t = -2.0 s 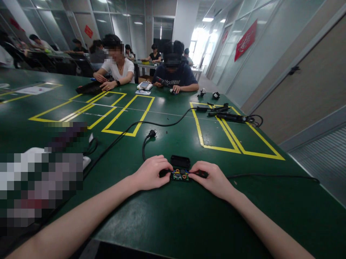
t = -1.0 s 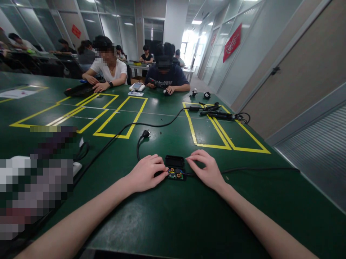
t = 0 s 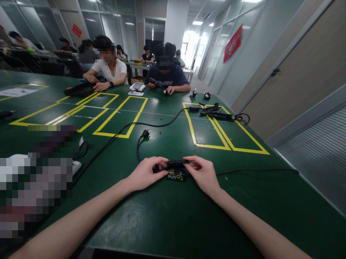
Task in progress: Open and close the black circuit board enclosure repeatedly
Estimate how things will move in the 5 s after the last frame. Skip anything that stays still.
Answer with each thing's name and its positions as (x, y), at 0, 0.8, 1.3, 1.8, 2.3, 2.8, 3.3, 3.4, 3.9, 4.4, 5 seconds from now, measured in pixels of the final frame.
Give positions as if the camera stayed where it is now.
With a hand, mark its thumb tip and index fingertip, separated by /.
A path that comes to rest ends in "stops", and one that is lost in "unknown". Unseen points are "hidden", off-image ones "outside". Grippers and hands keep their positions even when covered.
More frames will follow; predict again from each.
black enclosure lid: (177, 165) (175, 173) (174, 175) (175, 175) (175, 176) (173, 175) (173, 172) (173, 172) (168, 173) (169, 171) (171, 172)
black enclosure base: (176, 180) (176, 180) (174, 181) (175, 181) (175, 182) (173, 179) (173, 176) (173, 176) (168, 177) (169, 175) (171, 176)
left hand: (166, 172)/(170, 164) (163, 171)/(170, 171) (155, 183)/(162, 160) (115, 168)/(99, 146) (174, 196)/(177, 165) (174, 183)/(176, 171) (169, 173)/(179, 160) (172, 176)/(179, 158) (177, 182)/(171, 171) (174, 178)/(169, 171) (174, 178)/(172, 169)
right hand: (183, 163)/(181, 161) (181, 177)/(178, 173) (183, 183)/(179, 176) (183, 185)/(180, 177) (174, 185)/(180, 183) (176, 179)/(177, 177) (181, 175)/(170, 166) (183, 176)/(171, 169) (179, 183)/(167, 178) (179, 177)/(170, 172) (177, 178)/(170, 171)

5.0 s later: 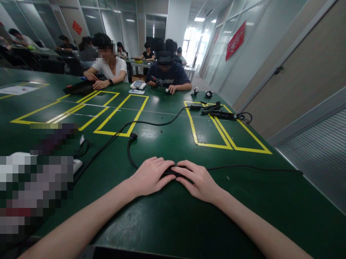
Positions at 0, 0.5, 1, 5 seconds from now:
black enclosure lid: (172, 171) (177, 170) (181, 176) hidden
black enclosure base: (172, 175) (177, 174) (181, 181) hidden
left hand: (175, 177)/(173, 168) (176, 177)/(174, 163) (178, 181)/(179, 171) (179, 189)/(180, 191)
right hand: (178, 177)/(171, 170) (180, 177)/(175, 168) (183, 188)/(179, 174) unknown

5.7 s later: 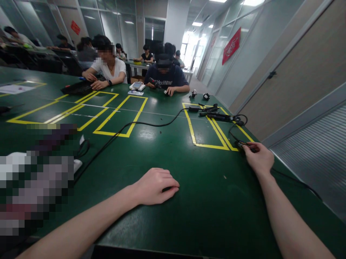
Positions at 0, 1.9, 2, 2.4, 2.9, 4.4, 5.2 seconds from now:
black enclosure lid: (245, 146) hidden hidden (182, 154) (172, 165) (173, 160) (171, 156)
black enclosure base: (244, 150) hidden hidden (178, 166) (162, 181) (169, 177) (169, 177)
circuit board with black power cord: (245, 146) hidden hidden (181, 165) (168, 178) (170, 174) (169, 171)
left hand: (178, 188)/(179, 190) (178, 189)/(179, 190) (178, 189)/(178, 190) (175, 179)/(178, 176) (167, 183)/(172, 173) (166, 191)/(171, 167) (160, 169)/(161, 169)

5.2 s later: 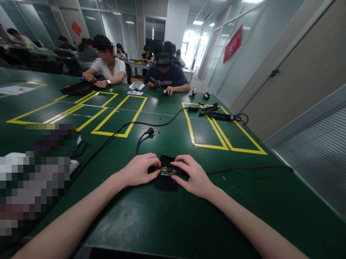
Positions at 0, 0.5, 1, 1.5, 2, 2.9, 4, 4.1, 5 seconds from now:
black enclosure lid: (168, 160) (168, 160) (168, 160) (168, 160) (168, 160) (168, 160) (170, 162) (170, 162) (168, 167)
black enclosure base: (166, 184) (166, 184) (166, 184) (166, 184) (168, 176) stops
left hand: (158, 170)/(158, 170) (158, 165)/(159, 166) (155, 164)/(157, 167) (153, 171)/(155, 172) (155, 171)/(157, 172) (157, 159)/(159, 155) (159, 162)/(160, 159) (159, 162)/(160, 159) (157, 160)/(161, 163)
right hand: (173, 176)/(170, 167) (175, 178)/(172, 172) (182, 167)/(178, 168) (180, 172)/(173, 170) (181, 172)/(176, 171) (180, 161)/(175, 154) (179, 163)/(172, 158) (180, 164)/(172, 159) (178, 172)/(173, 168)

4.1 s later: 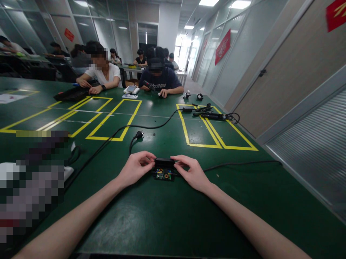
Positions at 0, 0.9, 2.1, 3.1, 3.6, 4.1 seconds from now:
black enclosure lid: (164, 163) (163, 168) (164, 172) (165, 172) (161, 171) (166, 171)
left hand: (155, 163)/(156, 161) (153, 162)/(157, 165) (157, 179)/(158, 172) (166, 179)/(165, 171) (167, 176)/(160, 176) (167, 177)/(164, 171)
right hand: (175, 164)/(168, 160) (174, 172)/(169, 169) (168, 180)/(172, 178) (169, 178)/(164, 168) (173, 179)/(165, 175) (171, 178)/(166, 169)

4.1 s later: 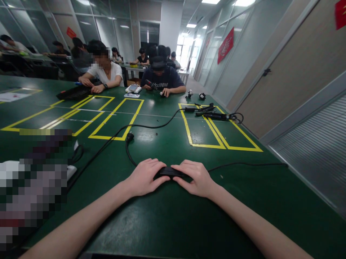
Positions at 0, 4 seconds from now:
black enclosure lid: (169, 171) (230, 143)
black enclosure base: (169, 176) (227, 147)
left hand: (170, 178)/(166, 171) (168, 184)/(167, 189)
right hand: (174, 178)/(169, 169) (227, 147)/(232, 144)

